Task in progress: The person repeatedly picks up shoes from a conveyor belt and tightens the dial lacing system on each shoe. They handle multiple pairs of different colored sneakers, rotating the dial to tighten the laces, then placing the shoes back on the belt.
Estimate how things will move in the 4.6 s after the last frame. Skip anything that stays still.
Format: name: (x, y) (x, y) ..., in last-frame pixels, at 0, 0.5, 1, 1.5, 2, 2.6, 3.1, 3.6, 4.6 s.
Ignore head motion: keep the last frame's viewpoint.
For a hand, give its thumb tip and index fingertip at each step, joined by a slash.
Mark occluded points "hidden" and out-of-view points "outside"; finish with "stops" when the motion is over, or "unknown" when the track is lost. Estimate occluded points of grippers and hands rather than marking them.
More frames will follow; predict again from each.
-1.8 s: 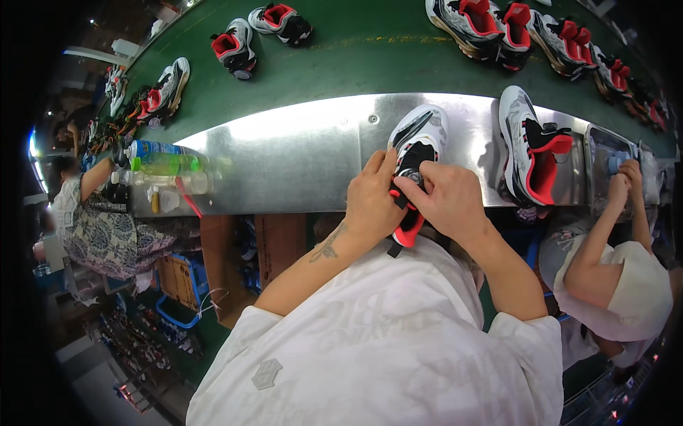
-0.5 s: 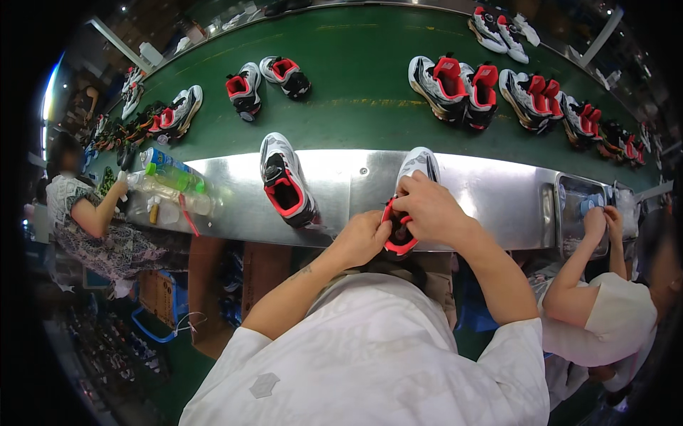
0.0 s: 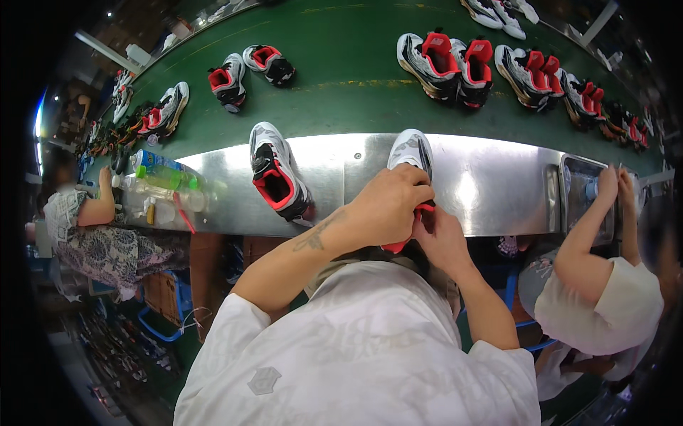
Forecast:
white and black sneaker with red lining: (277, 173) (277, 173) (277, 173) (277, 173) (277, 173) (277, 173) (277, 173) (277, 173) (289, 165)
white and black sneaker with red lining: (408, 189) (404, 190) (405, 193) (408, 195) (406, 198) (407, 201) (407, 201) (406, 199) (352, 173)
white and black sneaker with red lining: (429, 66) (429, 66) (429, 66) (429, 66) (429, 66) (429, 66) (429, 66) (429, 66) (395, 57)
white and black sneaker with red lining: (473, 71) (473, 71) (473, 71) (473, 71) (473, 71) (473, 71) (473, 71) (473, 71) (440, 57)
left hand: (407, 206)/(428, 194) (402, 219)/(421, 192) (395, 207)/(383, 190) (395, 208)/(391, 201) (399, 216)/(390, 202) (397, 220)/(392, 200) (395, 225)/(390, 189) (353, 219)/(340, 182) (335, 232)/(324, 210)
right hand: (412, 215)/(419, 209) (415, 232)/(419, 229) (408, 206)/(411, 194) (406, 207)/(421, 196) (398, 210)/(418, 199) (404, 216)/(419, 202) (402, 216)/(415, 203) (399, 257)/(414, 235) (426, 93)/(426, 72)

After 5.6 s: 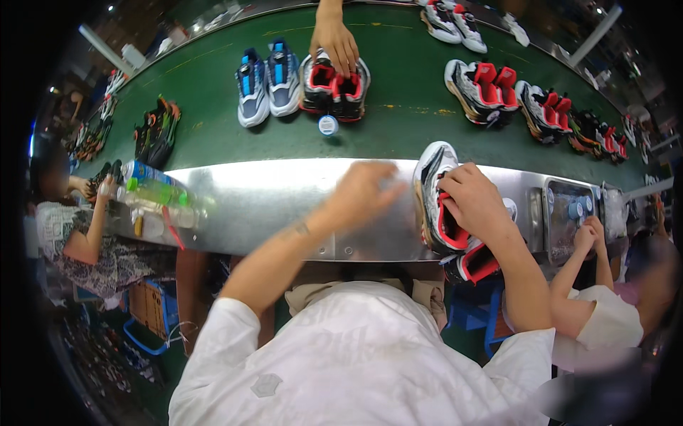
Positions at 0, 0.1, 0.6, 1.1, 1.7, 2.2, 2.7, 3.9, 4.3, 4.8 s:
white and black sneaker with red lining: (438, 197) (430, 198) (372, 224) (387, 222) (387, 227) (388, 228) (393, 229) stops
white and black sneaker with red lining: (486, 250) (486, 250) (486, 250) (495, 226) (474, 187) stops
left hand: (398, 187)/(390, 167) (415, 227)/(405, 203) (361, 244)/(353, 239) (386, 238)/(403, 224) (378, 234)/(361, 201) (378, 235)/(370, 213) (391, 240)/(377, 238) (383, 246)/(378, 214) (385, 248)/(380, 215) (389, 249)/(386, 217)
right hand: (445, 200)/(440, 178) (426, 199)/(422, 184) (385, 241)/(369, 225) (467, 246)/(466, 238) (404, 230)/(393, 218) (389, 242)/(399, 227) (391, 246)/(402, 229) (390, 253)/(404, 240) (389, 252)/(401, 237) (396, 252)/(398, 233)

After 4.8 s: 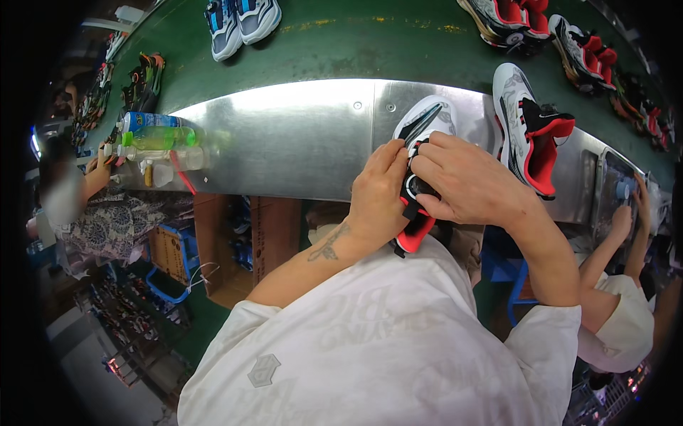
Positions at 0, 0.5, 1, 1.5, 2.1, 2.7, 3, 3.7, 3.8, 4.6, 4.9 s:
white and black sneaker with red lining: (419, 170) (425, 172) (345, 131) (297, 133) stops
white and black sneaker with red lining: (527, 131) (527, 131) (525, 131) (438, 139) (444, 154) (433, 172) (435, 170) (443, 174) stops
left hand: (414, 191)/(413, 152) (414, 193)/(409, 149) (324, 151)/(331, 113) (411, 181)/(405, 149) (442, 171)/(470, 142) (422, 183)/(424, 134) (411, 184)/(424, 154) (431, 186)/(431, 165) (432, 186)/(430, 167) (426, 193)/(430, 163) (426, 196)/(431, 163)
right hand: (421, 198)/(426, 174) (401, 177)/(435, 188) (539, 153)/(535, 113) (450, 156)/(440, 145) (436, 189)/(461, 163) (463, 205)/(461, 191) (437, 192)/(443, 172) (436, 200)/(457, 189) (436, 198)/(456, 185) (439, 201)/(458, 190) (435, 207)/(455, 194)

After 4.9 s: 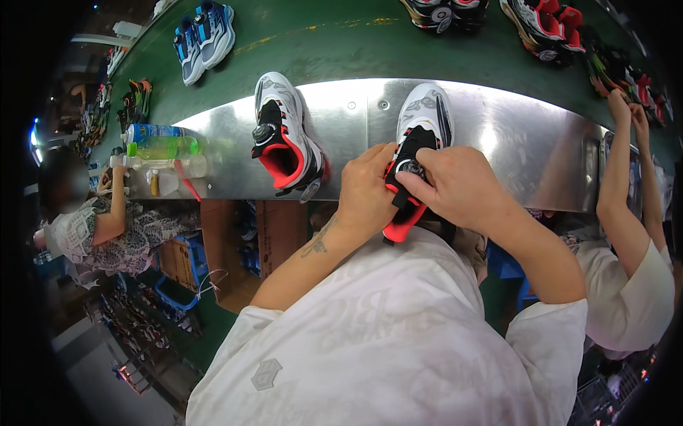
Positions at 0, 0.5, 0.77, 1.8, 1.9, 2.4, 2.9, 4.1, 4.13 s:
white and black sneaker with red lining: (284, 135) (284, 135) (284, 135) (284, 135) (284, 130) (287, 129) (240, 29) (229, 35) (229, 35)
white and black sneaker with red lining: (417, 158) (416, 161) (418, 160) (403, 168) (393, 160) (336, 112) (280, 33) (269, 34) (269, 34)
white and black sneaker with red lining: (429, 11) (429, 11) (429, 11) (429, 11) (429, 11) outside (461, 64) (492, 190) (494, 186)
white and black sneaker with red lining: (470, 13) (470, 13) (470, 13) (470, 13) (470, 13) outside (513, 73) (551, 154) (551, 154)
left hand: (403, 180)/(405, 148) (406, 182)/(404, 156) (402, 186)/(406, 149) (336, 189)/(317, 149) (314, 187)/(299, 153) (345, 178)/(347, 160) (251, 58)/(261, 47) (466, 175)/(485, 143) (478, 183)/(503, 150)
right hand: (410, 187)/(429, 174) (416, 186)/(412, 160) (408, 175)/(428, 169) (403, 198)/(431, 151) (390, 191)/(416, 138) (419, 25)/outside (484, 133)/(475, 99) (470, 199)/(485, 170) (467, 199)/(482, 175)

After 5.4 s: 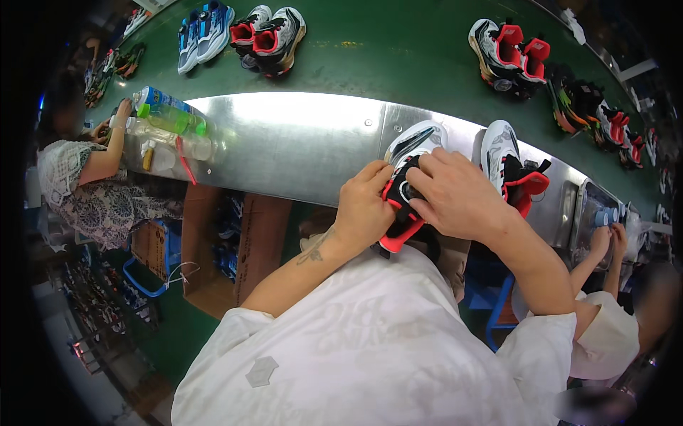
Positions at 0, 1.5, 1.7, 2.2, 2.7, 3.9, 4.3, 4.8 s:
white and black sneaker with red lining: (408, 184) (412, 185) (412, 185) (411, 185) (412, 186) (309, 133) stops
white and black sneaker with red lining: (510, 174) (510, 174) (510, 174) (510, 174) (510, 174) (506, 182) (438, 176) (447, 175)
left hand: (388, 193)/(395, 169) (390, 198)/(395, 168) (390, 199)/(396, 168) (392, 202)/(398, 169) (395, 206)/(399, 169) (296, 144)/(288, 129) (424, 194)/(414, 184) (449, 205)/(473, 188)
right hand: (406, 199)/(422, 186) (406, 201)/(425, 193) (405, 202)/(424, 193) (406, 202)/(421, 188) (398, 184)/(422, 206) (520, 182)/(517, 161) (442, 192)/(427, 180) (443, 209)/(461, 178)

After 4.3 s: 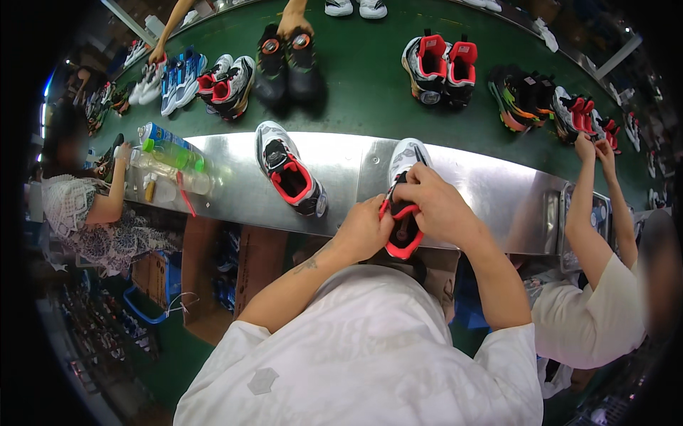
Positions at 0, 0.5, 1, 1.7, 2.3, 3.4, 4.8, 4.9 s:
white and black sneaker with red lining: (288, 169) (288, 169) (288, 169) (288, 169) (288, 169) (288, 169) (296, 198) (294, 204)
white and black sneaker with red lining: (406, 197) (413, 196) (409, 211) (415, 213) (423, 215) (426, 216) (366, 173) (371, 166)
white and black sneaker with red lining: (425, 68) (425, 68) (425, 68) (425, 68) (425, 68) (425, 68) (397, 52) (402, 55)
white and black sneaker with red lining: (460, 72) (460, 72) (460, 72) (460, 72) (460, 72) (460, 72) (433, 49) (438, 53)
left hand: (397, 215)/(388, 208) (417, 222)/(437, 204) (404, 218)/(407, 180) (402, 222)/(401, 204) (406, 226)/(407, 212) (402, 232)/(406, 210) (355, 236)/(370, 203) (366, 219)/(373, 198)
right hand: (412, 212)/(396, 202) (417, 227)/(430, 197) (443, 229)/(436, 220) (416, 220)/(434, 216) (417, 227)/(434, 219) (415, 237)/(429, 227) (394, 91)/(396, 65) (401, 95)/(405, 77)

